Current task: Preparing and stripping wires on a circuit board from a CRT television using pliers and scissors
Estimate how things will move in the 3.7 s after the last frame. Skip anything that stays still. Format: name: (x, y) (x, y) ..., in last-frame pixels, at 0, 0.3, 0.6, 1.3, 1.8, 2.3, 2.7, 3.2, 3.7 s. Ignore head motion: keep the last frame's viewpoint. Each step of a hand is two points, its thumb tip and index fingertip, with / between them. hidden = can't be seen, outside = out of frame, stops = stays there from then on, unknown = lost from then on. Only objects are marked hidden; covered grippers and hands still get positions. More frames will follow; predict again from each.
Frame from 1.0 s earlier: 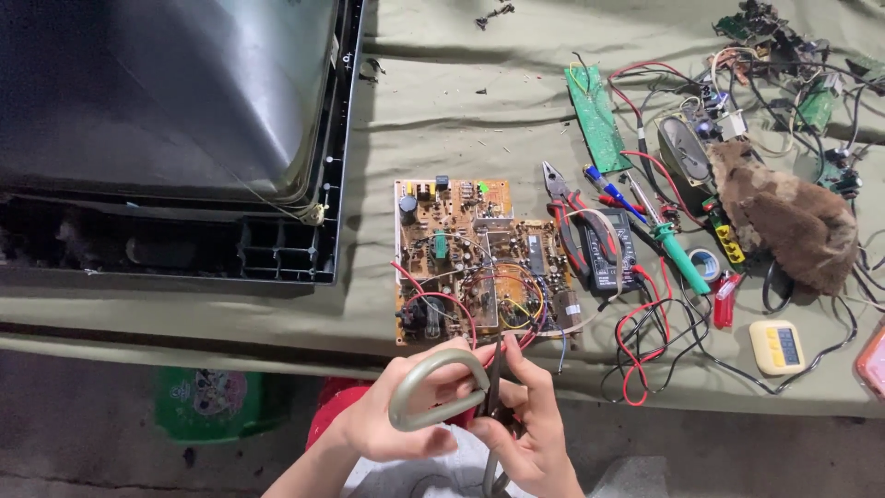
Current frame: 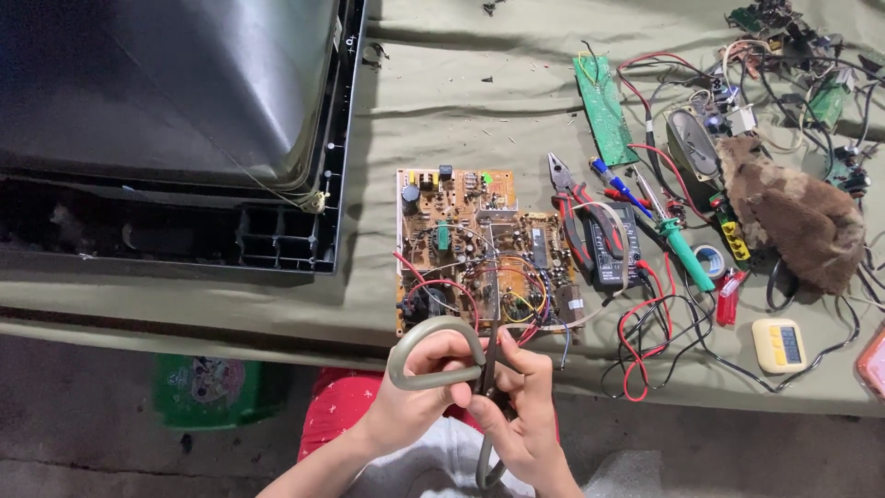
large scissors with grey-green loop handles: (487, 376) (484, 378) (473, 386) (472, 378) (470, 366) (477, 368) (470, 386) (474, 387) (493, 371)
left hand: (472, 379)/(481, 360) (473, 393)/(492, 322) (461, 399)/(485, 320) (459, 383)/(476, 337) (462, 365)/(475, 323) (466, 379)/(483, 318) (442, 407)/(479, 332) (452, 410)/(477, 336) (456, 370)/(475, 340)
right hand: (473, 404)/(503, 340) (470, 405)/(506, 313) (463, 413)/(500, 311) (455, 402)/(492, 313) (460, 389)/(489, 313) (466, 392)/(497, 303) (454, 419)/(499, 309) (448, 412)/(502, 317) (456, 387)/(488, 316)

